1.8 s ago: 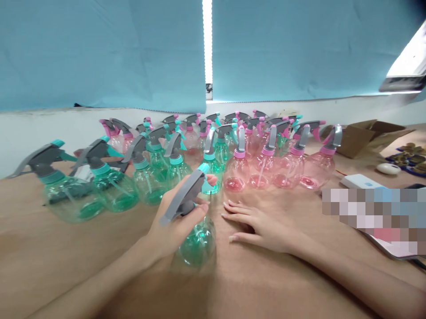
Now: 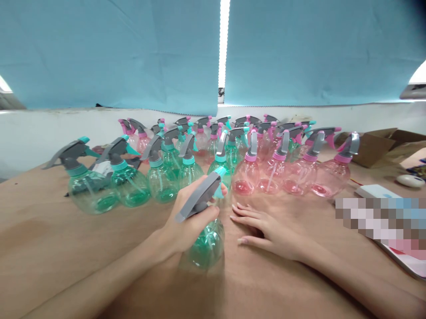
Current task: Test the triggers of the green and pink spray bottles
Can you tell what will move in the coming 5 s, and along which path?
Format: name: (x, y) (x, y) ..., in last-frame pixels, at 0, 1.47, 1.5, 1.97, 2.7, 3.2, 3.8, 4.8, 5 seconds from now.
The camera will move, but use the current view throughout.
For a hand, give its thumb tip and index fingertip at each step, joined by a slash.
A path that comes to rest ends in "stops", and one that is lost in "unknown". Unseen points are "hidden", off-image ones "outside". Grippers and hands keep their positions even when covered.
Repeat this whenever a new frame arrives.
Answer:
green spray bottle with grey head: (205, 229) (208, 226) (209, 226) (216, 224) (220, 224) (217, 224) stops
left hand: (217, 207)/(224, 196) (223, 211)/(230, 181) (222, 211)/(230, 180) (228, 210)/(235, 180) (235, 206)/(233, 198) (230, 211)/(239, 175) (232, 210)/(241, 175) (231, 209)/(239, 184) (232, 207)/(234, 199)

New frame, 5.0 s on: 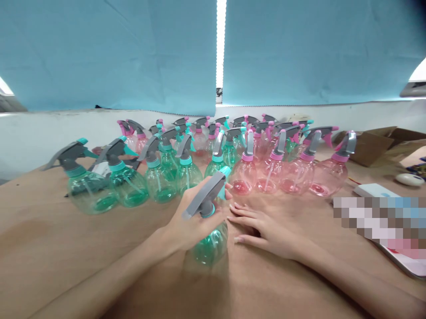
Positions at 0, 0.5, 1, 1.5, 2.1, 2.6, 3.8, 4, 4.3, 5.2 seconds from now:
green spray bottle with grey head: (208, 226) (208, 226) (208, 225) (167, 233) outside (34, 205) (44, 190) stops
green spray bottle with grey head: (87, 184) (87, 184) (87, 184) (87, 184) (87, 184) (86, 196) (135, 263) (191, 241) (219, 226) (205, 217)
left hand: (226, 207)/(229, 198) (224, 211)/(230, 184) (224, 210)/(224, 182) (175, 238)/(176, 212) outside (39, 200)/(40, 190) (130, 249)/(128, 200) (204, 219)/(197, 195) (237, 197)/(234, 179) (218, 199)/(227, 177)
right hand: (238, 243)/(227, 218) (238, 244)/(226, 218) (226, 259)/(219, 211) (162, 279)/(169, 219) (69, 226)/(82, 199) (52, 205)/(84, 180) (117, 291)/(142, 251) (180, 267)/(194, 235) (211, 251)/(214, 212) (229, 227)/(221, 213)

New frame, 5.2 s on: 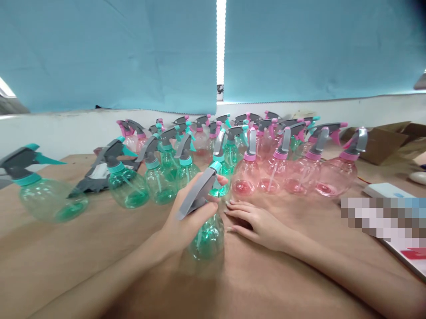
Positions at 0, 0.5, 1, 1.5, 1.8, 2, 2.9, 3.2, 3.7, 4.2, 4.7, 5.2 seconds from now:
left hand: (218, 203)/(228, 178) (220, 202)/(229, 178) (221, 203)/(230, 182) (213, 208)/(216, 202) (220, 206)/(230, 189) (220, 204)/(228, 183) (223, 201)/(226, 181) (223, 201)/(227, 181) (223, 200)/(226, 182) (218, 197)/(214, 195) (225, 202)/(224, 178) (221, 209)/(222, 173)

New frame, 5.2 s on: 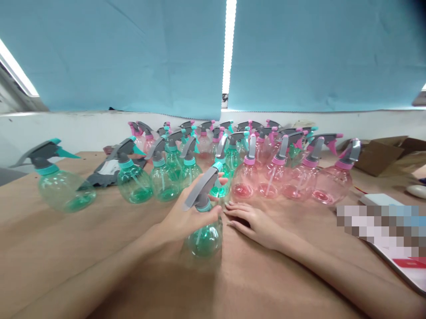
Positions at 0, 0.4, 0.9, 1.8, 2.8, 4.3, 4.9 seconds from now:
left hand: (220, 205)/(223, 173) (217, 208)/(223, 175) (218, 207)/(223, 175) (218, 208)/(220, 198) (217, 209)/(225, 181) (214, 208)/(219, 193) (217, 210)/(227, 178)

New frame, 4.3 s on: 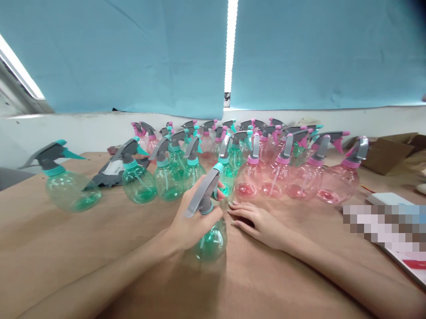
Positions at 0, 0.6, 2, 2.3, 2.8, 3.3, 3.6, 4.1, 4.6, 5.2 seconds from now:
green spray bottle with grey head: (208, 222) (210, 223) (210, 222) (208, 225) (210, 225) (211, 224) (205, 225) (140, 234) (87, 208) (103, 189)
green spray bottle with grey head: (136, 176) (136, 176) (136, 176) (136, 176) (136, 176) (136, 176) (136, 176) (136, 176) (136, 176) (135, 185)
left hand: (219, 207)/(223, 193) (221, 209)/(231, 178) (222, 208)/(232, 181) (224, 210)/(228, 201) (227, 209)/(234, 180) (235, 214)/(230, 178) (226, 230)/(220, 178) (145, 238)/(145, 218) (94, 197)/(80, 188) (112, 181)/(95, 171)
right hand: (235, 223)/(226, 216) (235, 224)/(226, 216) (236, 224)/(226, 216) (235, 224)/(226, 216) (235, 224)/(226, 216) (235, 223)/(226, 216) (232, 226)/(227, 212) (186, 233)/(184, 224) (130, 197)/(145, 172) (121, 187)/(133, 171)

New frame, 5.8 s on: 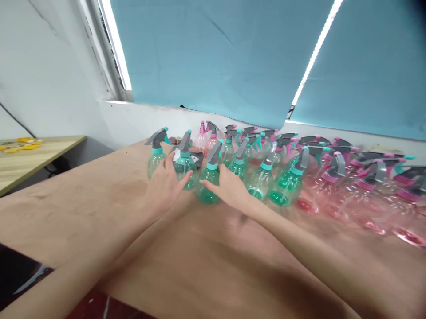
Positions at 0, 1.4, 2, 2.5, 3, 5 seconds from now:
green spray bottle with grey head: (210, 178) (306, 221) stops
left hand: (191, 170)/(176, 154) (328, 203)/(340, 192) (330, 208)/(339, 204) (330, 209)/(337, 204) (328, 204)/(336, 195) (331, 214)/(337, 205)
right hand: (204, 181)/(215, 169) (308, 235)/(296, 221) (311, 238)/(297, 219) (313, 239)/(297, 219) stops

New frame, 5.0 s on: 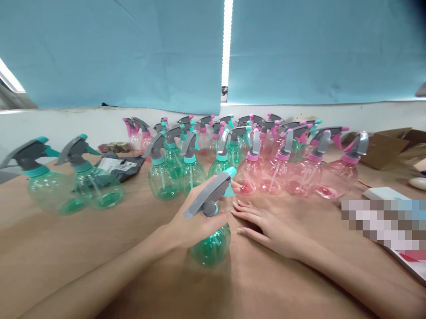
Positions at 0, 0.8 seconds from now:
left hand: (227, 212)/(234, 199) (230, 210)/(234, 190)

